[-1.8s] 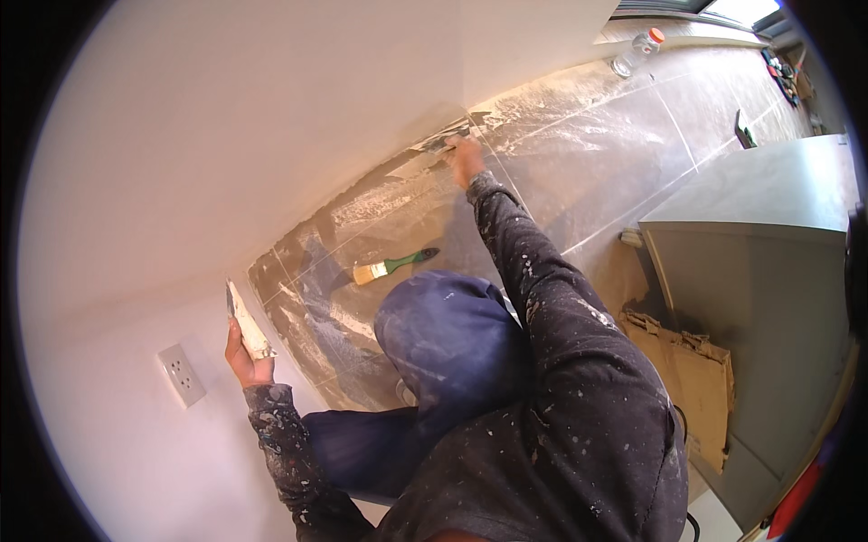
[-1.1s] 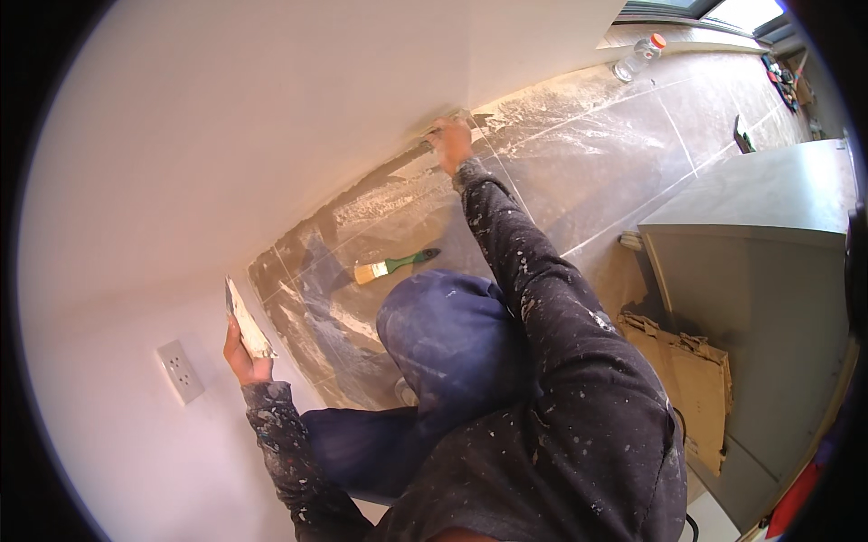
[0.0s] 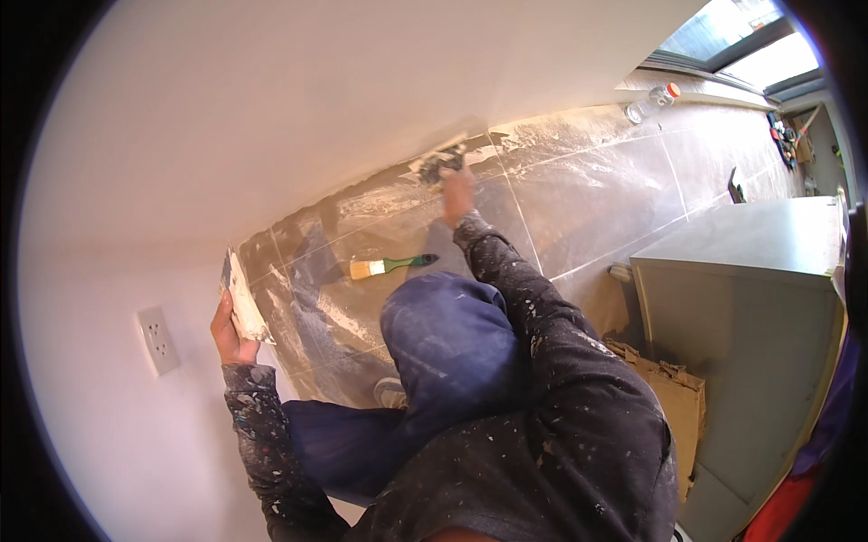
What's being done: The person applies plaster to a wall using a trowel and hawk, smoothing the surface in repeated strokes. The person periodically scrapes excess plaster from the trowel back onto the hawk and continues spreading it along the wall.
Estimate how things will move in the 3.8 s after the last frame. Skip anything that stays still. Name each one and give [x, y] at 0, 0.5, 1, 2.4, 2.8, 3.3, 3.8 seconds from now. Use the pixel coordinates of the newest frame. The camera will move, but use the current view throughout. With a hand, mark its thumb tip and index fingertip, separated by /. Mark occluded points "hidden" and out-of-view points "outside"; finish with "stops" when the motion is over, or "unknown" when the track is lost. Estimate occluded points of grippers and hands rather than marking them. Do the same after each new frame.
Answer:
dark plaster-speckled metal scraper (trowel): [442, 163] [465, 152] [462, 143] [436, 167] [443, 154] [412, 170] [460, 149]
right hand: [446, 170]/[449, 156] [477, 148]/[475, 144] [454, 144]/[464, 132] [440, 165]/[436, 163] [437, 150]/[443, 145] [417, 171]/[425, 152] [456, 158]/[467, 147]

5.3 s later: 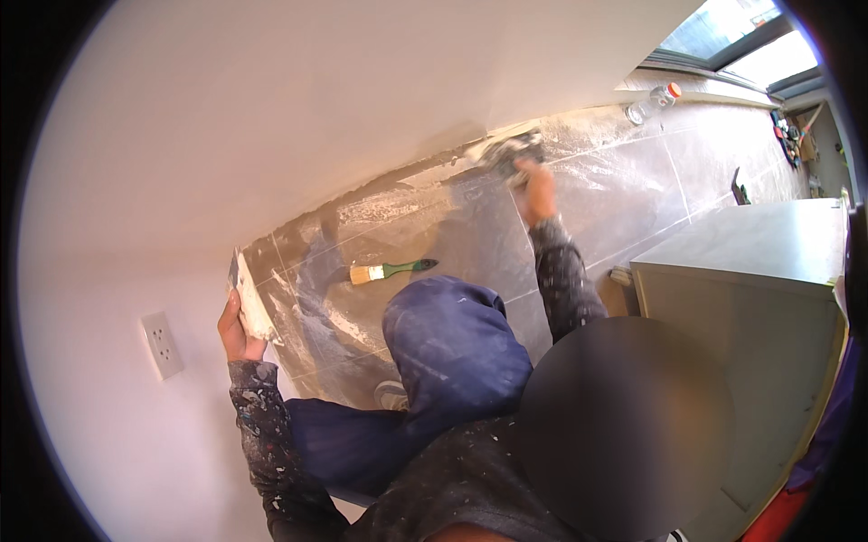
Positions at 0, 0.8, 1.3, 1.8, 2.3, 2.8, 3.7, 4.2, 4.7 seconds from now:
plaster-loaded metal scraper (hawk): [250, 302] [241, 323] [252, 324] [267, 318] [244, 322] [230, 295] [213, 394] [210, 391] [213, 386]
dark plaster-speckled metal scraper (trowel): [513, 154] [386, 198] [240, 260] [243, 296] [343, 215] [303, 277] [390, 192] [383, 179] [387, 186]
left hand: [232, 295]/[247, 275] [214, 319]/[222, 298] [224, 318]/[242, 294] [237, 312]/[258, 291] [220, 321]/[237, 297] [208, 309]/[220, 281] [199, 397]/[199, 383] [198, 394]/[196, 374] [200, 390]/[198, 368]
right hand: [520, 160]/[512, 159] [388, 206]/[355, 190] [281, 233]/[243, 273] [277, 289]/[257, 318] [360, 220]/[330, 214] [302, 256]/[287, 251] [399, 195]/[399, 190] [379, 187]/[383, 166] [387, 189]/[395, 177]

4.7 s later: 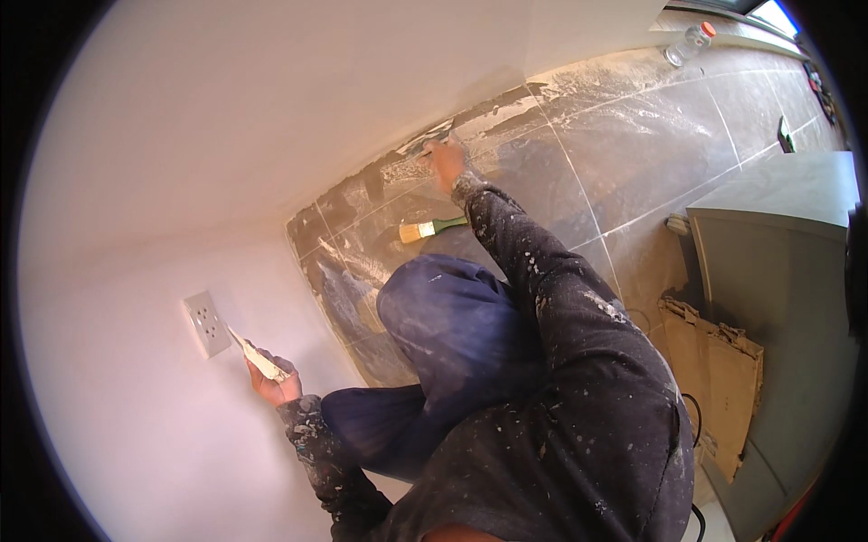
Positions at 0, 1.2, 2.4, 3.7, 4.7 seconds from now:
plaster-loaded metal scraper (hawk): [260, 359] [257, 364] [280, 339] [282, 312] [280, 337]
dark plaster-speckled metal scraper (trowel): [429, 142] [444, 136] [344, 204] [307, 282] [413, 152]
left hand: [248, 364]/[244, 342] [245, 368]/[241, 346] [259, 342]/[264, 320] [260, 325]/[265, 304] [264, 343]/[268, 326]
right hand: [429, 145]/[436, 133] [450, 135]/[452, 130] [365, 207]/[337, 183] [321, 285]/[306, 258] [416, 149]/[422, 141]

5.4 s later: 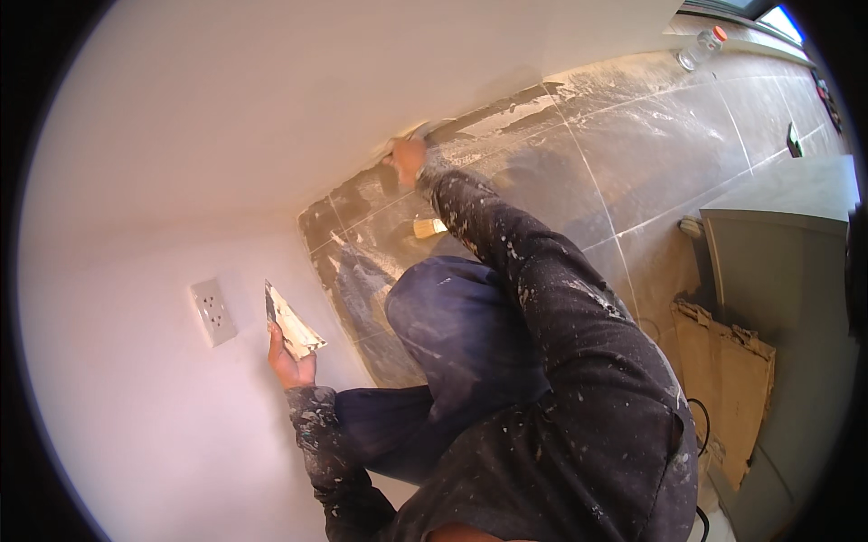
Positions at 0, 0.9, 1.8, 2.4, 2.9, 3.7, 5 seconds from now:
dark plaster-speckled metal scraper (trowel): [401, 144] [440, 131] [445, 135] [432, 123] [445, 136] [445, 138] [478, 124]
left hand: [272, 329]/[278, 312] [273, 329]/[280, 312] [274, 328]/[281, 309] [275, 327]/[281, 310] [275, 327]/[282, 310] [277, 325]/[284, 306] [283, 318]/[292, 299]
right hand: [386, 155]/[390, 143] [425, 134]/[429, 119] [441, 134]/[466, 127] [416, 131]/[421, 117] [441, 140]/[468, 129] [444, 141]/[467, 126] [476, 124]/[498, 113]

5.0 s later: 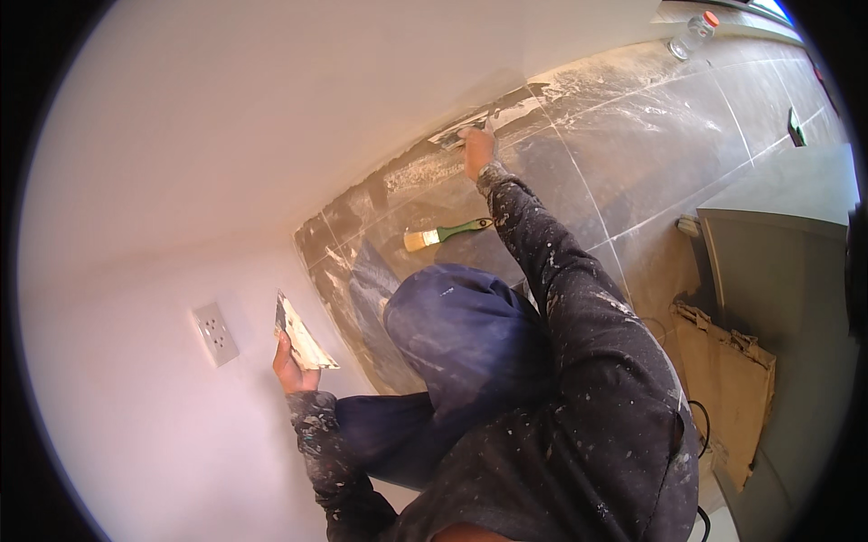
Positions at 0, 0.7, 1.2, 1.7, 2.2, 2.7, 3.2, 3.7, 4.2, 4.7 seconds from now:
plaster-loaded metal scraper (hawk): [302, 339] [302, 339] [303, 337] [303, 336] [303, 335] [305, 334] [304, 335] [290, 313] [289, 281] [298, 315]
dark plaster-speckled metal scraper (trowel): [464, 131] [435, 123] [475, 125] [442, 122] [482, 119] [420, 139] [483, 113] [345, 215] [415, 176] [283, 313]
left hand: [281, 337]/[289, 318] [281, 336]/[290, 316] [281, 334]/[290, 315] [283, 331]/[293, 311] [283, 332]/[292, 313] [283, 329]/[294, 309] [282, 330]/[293, 309] [265, 316]/[274, 293] [261, 296]/[273, 269] [273, 317]/[287, 292]
right hand: [460, 133]/[484, 119] [420, 128]/[434, 107] [476, 119]/[482, 112] [429, 126]/[449, 108] [474, 115]/[475, 111] [414, 136]/[421, 125] [474, 107]/[474, 104] [377, 225]/[339, 202] [415, 178]/[406, 165] [308, 292]/[288, 331]

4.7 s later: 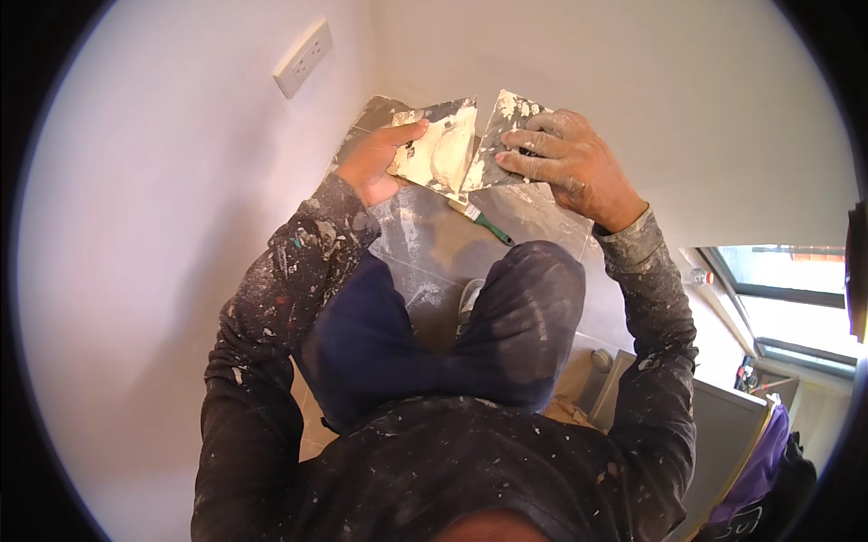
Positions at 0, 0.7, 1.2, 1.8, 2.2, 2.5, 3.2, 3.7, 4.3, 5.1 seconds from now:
plaster-loaded metal scraper (hawk): [435, 146] [398, 124] [338, 152] [329, 154] [329, 154] [332, 153] [331, 155] [333, 156] [357, 141] [422, 132]
dark plaster-speckled metal scraper (trowel): [509, 142] [503, 152] [499, 179] [507, 163] [513, 155] [477, 145] [520, 158] [518, 176] [507, 132] [511, 109]
left hand: [428, 122]/[445, 125] [376, 109]/[394, 105] [323, 133]/[336, 132] [318, 135]/[329, 135] [320, 136]/[329, 134] [323, 135]/[333, 133] [322, 136]/[333, 135] [324, 137]/[335, 135] [344, 121]/[356, 118] [409, 105]/[421, 104]
right hand: [551, 162]/[507, 155] [522, 169]/[502, 145] [511, 182]/[503, 174] [505, 165]/[506, 162] [506, 146]/[510, 145] [477, 143]/[473, 143] [510, 153]/[518, 152] [520, 175]/[517, 173] [510, 145]/[516, 127] [536, 143]/[508, 133]

